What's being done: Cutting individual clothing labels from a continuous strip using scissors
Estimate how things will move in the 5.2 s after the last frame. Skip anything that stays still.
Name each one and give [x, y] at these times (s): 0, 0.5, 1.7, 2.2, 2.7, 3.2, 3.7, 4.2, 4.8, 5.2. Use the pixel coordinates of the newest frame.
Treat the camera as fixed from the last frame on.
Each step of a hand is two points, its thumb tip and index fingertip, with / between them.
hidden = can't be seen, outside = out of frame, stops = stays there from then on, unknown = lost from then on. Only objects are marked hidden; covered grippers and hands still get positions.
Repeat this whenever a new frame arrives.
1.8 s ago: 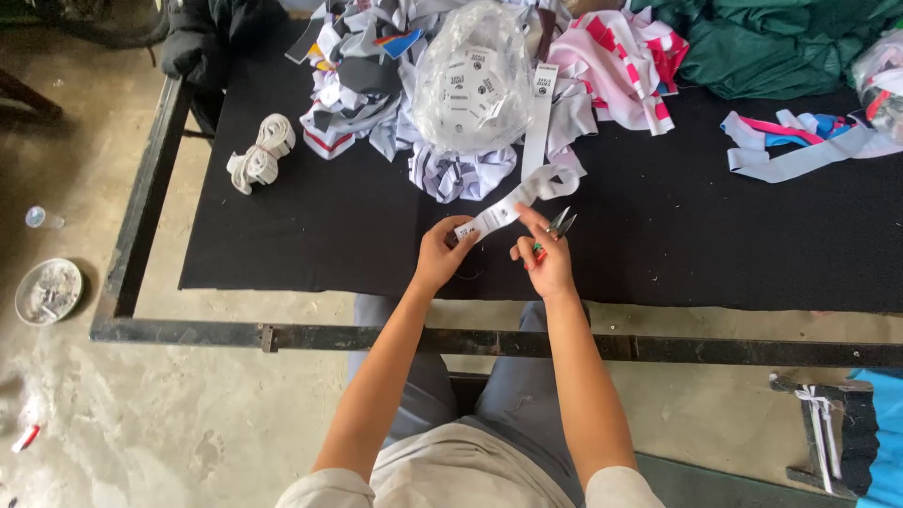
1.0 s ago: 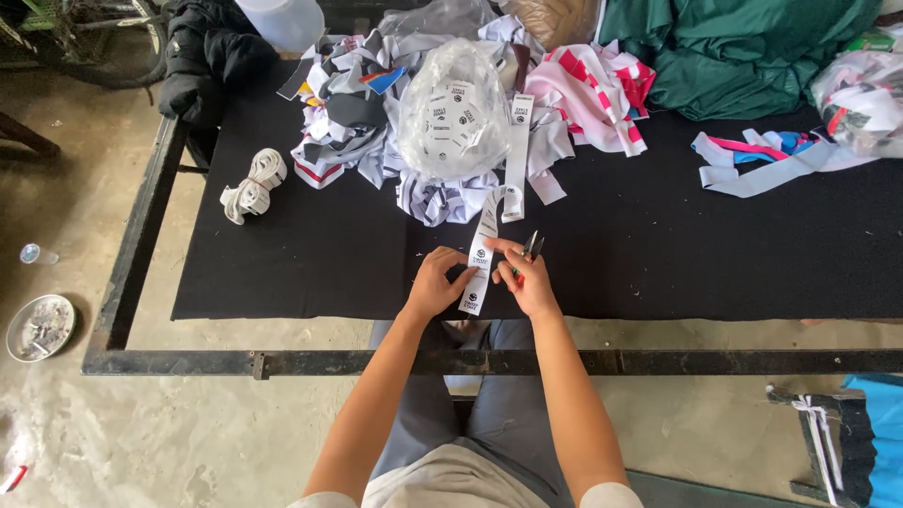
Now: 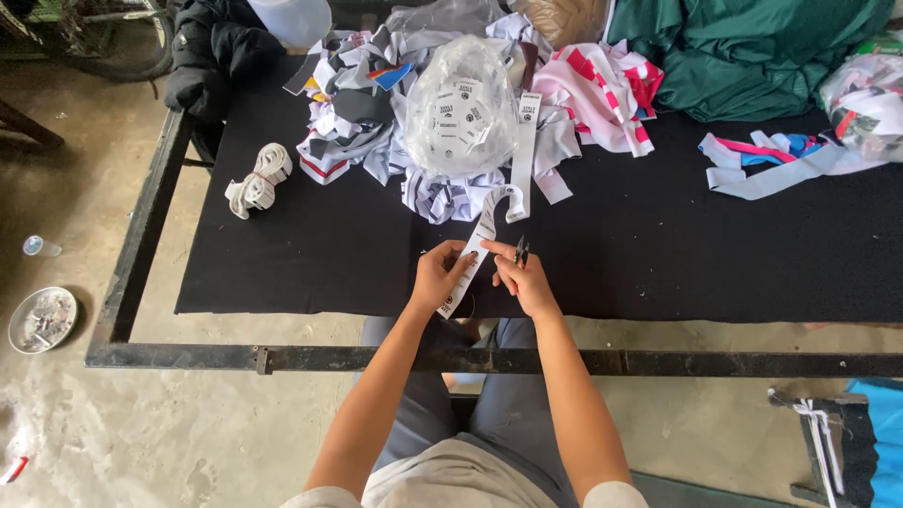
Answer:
white printed label strip: [487, 222] [485, 228] [490, 222] [473, 209] [476, 212] [481, 212] [482, 205] stops
red and green thread snips: [521, 254] [521, 255] [529, 252] [521, 256] [514, 260] [520, 257] [511, 249] [498, 256] stops
left hand: [473, 257]/[470, 254] [472, 258]/[467, 237] [470, 255]/[470, 236] [459, 249]/[446, 228] [474, 257]/[460, 228] [473, 260]/[460, 251] [464, 255]/[464, 238] [465, 258]/[463, 237] [480, 277]/[484, 250] [480, 277]/[486, 252]
right hand: [496, 258]/[483, 243] [496, 260]/[484, 245] [503, 254]/[489, 237] [492, 262]/[479, 247] [483, 265]/[472, 246] [491, 263]/[480, 246] [501, 261]/[504, 252] [502, 248]/[501, 260] [498, 247]/[504, 278] [500, 247]/[505, 280]

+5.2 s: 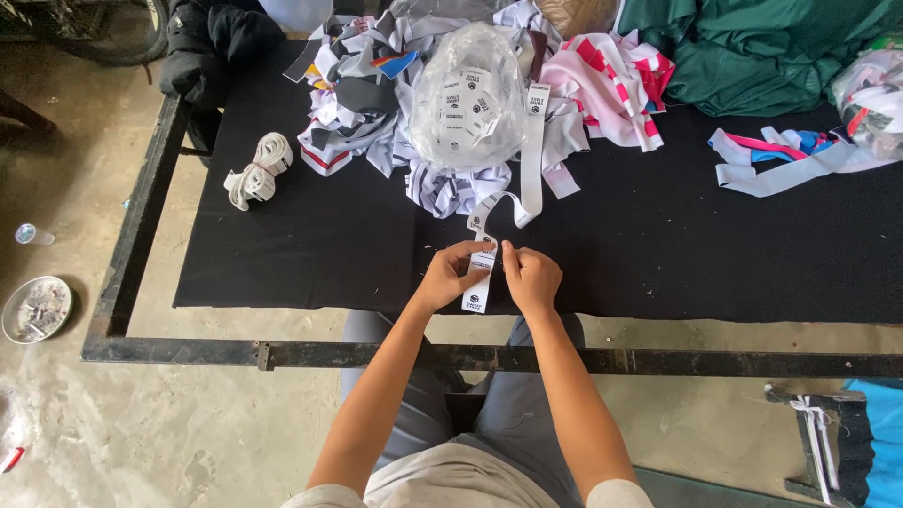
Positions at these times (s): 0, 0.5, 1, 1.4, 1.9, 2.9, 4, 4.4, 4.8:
white printed label strip: [494, 199] [495, 199] [495, 199] [494, 199] [495, 199] [495, 199] [510, 201] [521, 223] [510, 203]
red and green thread snips: [502, 254] [502, 254] [502, 254] [501, 254] [501, 254] [501, 257] [528, 219] [559, 211] [565, 215]
left hand: [486, 273]/[492, 248] [485, 274]/[492, 247] [487, 274]/[493, 247] [487, 274]/[493, 247] [486, 274]/[493, 248] [490, 279]/[497, 249] [478, 232]/[477, 210] [481, 242]/[484, 221] [481, 231]/[478, 221]
right hand: [507, 243]/[511, 275] [506, 243]/[518, 280] [507, 243]/[519, 279] [505, 243]/[518, 278] [505, 244]/[518, 278] [504, 244]/[514, 278] [518, 214]/[526, 213] [556, 225]/[577, 207] [474, 240]/[487, 217]

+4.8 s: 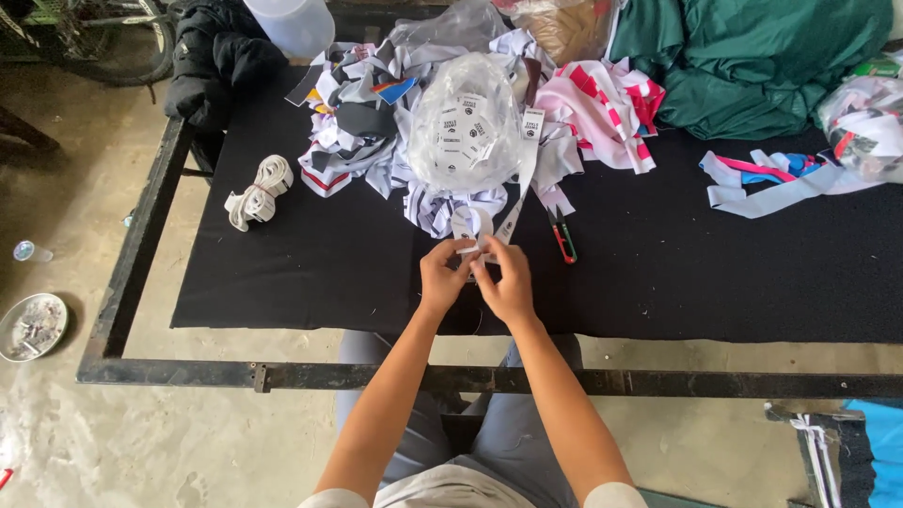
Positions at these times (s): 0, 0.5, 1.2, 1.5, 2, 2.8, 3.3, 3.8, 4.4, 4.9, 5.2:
white printed label strip: [506, 226] [522, 209] [495, 237] [494, 240] [501, 236] [476, 240] [483, 235] [474, 246] [489, 246] [498, 242] [498, 250]
single white clothing label: [470, 254] [485, 236] [476, 144] [477, 132] hidden hidden hidden hidden hidden hidden hidden
left hand: [478, 253]/[475, 244] [462, 231]/[464, 230] [474, 241]/[477, 245] [476, 246]/[479, 246] [434, 236]/[436, 269] [442, 243]/[447, 232] [465, 246]/[461, 222] [461, 248]/[453, 227] [484, 266]/[474, 237] [495, 276]/[503, 259] [485, 265]/[476, 231]
right hand: [470, 262]/[483, 239] [484, 238]/[491, 226] [464, 141]/[476, 129] [502, 176]/[501, 171] [489, 255]/[489, 223] [461, 270]/[454, 262] [466, 263]/[463, 246] [467, 264]/[477, 229] [503, 243]/[505, 224] [538, 237]/[515, 219] [552, 237]/[520, 224]

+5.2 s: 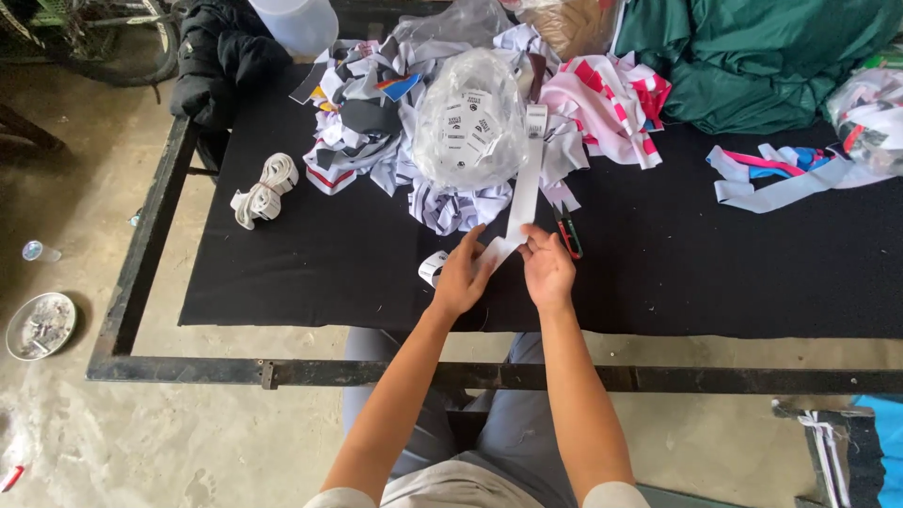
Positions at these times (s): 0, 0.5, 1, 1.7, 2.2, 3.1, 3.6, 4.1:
white printed label strip: [504, 246] [486, 241] [506, 258] [500, 263] [490, 277] [486, 254] [517, 245] [498, 254]
left hand: [490, 261]/[482, 226] [473, 247]/[475, 231] [500, 278]/[507, 276] [488, 271]/[492, 268] [474, 247]/[481, 234] [466, 245]/[458, 213] [496, 279]/[490, 245] [454, 235]/[449, 240]
right hand: [558, 232]/[526, 220] [486, 263]/[477, 265] [517, 241]/[508, 222] [525, 243]/[506, 248] [488, 268]/[481, 290] [512, 243]/[496, 229] [574, 229]/[572, 210] [527, 235]/[536, 258]

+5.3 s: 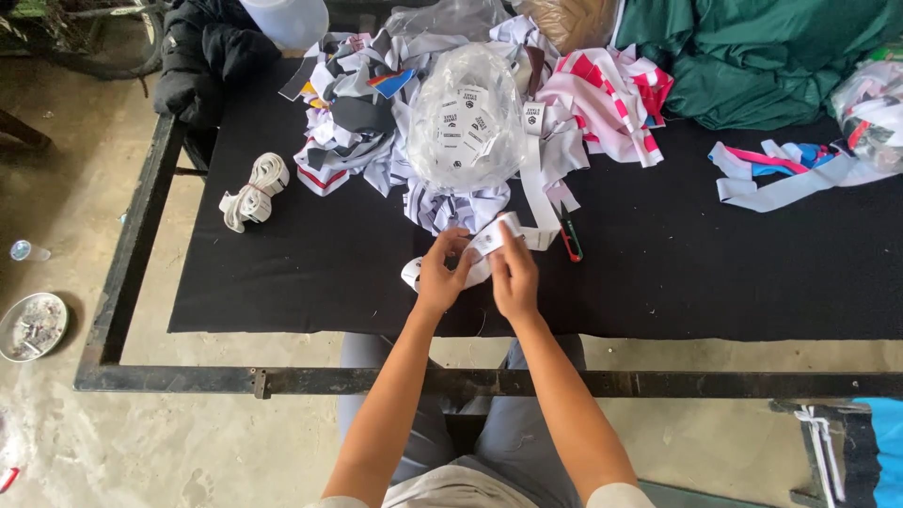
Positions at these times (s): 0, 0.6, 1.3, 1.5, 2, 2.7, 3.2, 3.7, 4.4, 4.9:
white printed label strip: [492, 237] [525, 246] [507, 238] [512, 233] [512, 232] [514, 230] [514, 233] [512, 233] [515, 230] [523, 230]
left hand: [474, 253]/[468, 233] [464, 258]/[465, 241] [468, 253]/[464, 231] [483, 268]/[470, 233] [479, 273]/[478, 248] [474, 269]/[470, 243] [475, 269]/[465, 240] [472, 265]/[460, 237] [473, 268]/[468, 240] [483, 281]/[475, 250]
right hand: [496, 253]/[500, 225] [550, 234]/[569, 216] [481, 261]/[475, 239] [492, 252]/[488, 229] [494, 250]/[492, 228] [488, 256]/[485, 236] [483, 254]/[480, 238] [479, 258]/[476, 236] [472, 265]/[467, 241] [489, 250]/[483, 240]

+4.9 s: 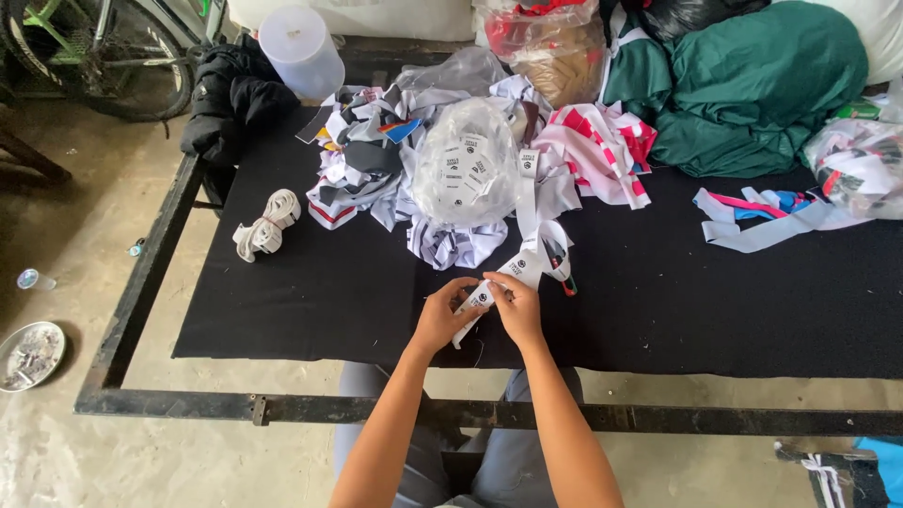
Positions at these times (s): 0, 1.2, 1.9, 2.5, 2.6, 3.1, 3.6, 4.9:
white printed label strip: [522, 265] [548, 275] [488, 244] [486, 242] [486, 244] [486, 241] [481, 245] [513, 276]
red and green thread snips: [563, 272] [563, 272] [560, 264] [534, 272] [525, 274] [505, 298] [505, 288] [548, 296]
left hand: [483, 313]/[476, 283] [385, 265]/[397, 278] [471, 290]/[466, 293] [461, 284]/[456, 271] [463, 286]/[457, 270] [460, 282]/[460, 270] [447, 278]/[448, 264] [493, 313]/[484, 295]
right hand: [490, 284]/[484, 274] [596, 274]/[629, 271] [553, 282]/[566, 271] [545, 272]/[539, 265] [523, 272]/[525, 267] [490, 289]/[480, 269] [486, 283]/[474, 265] [532, 281]/[523, 260]

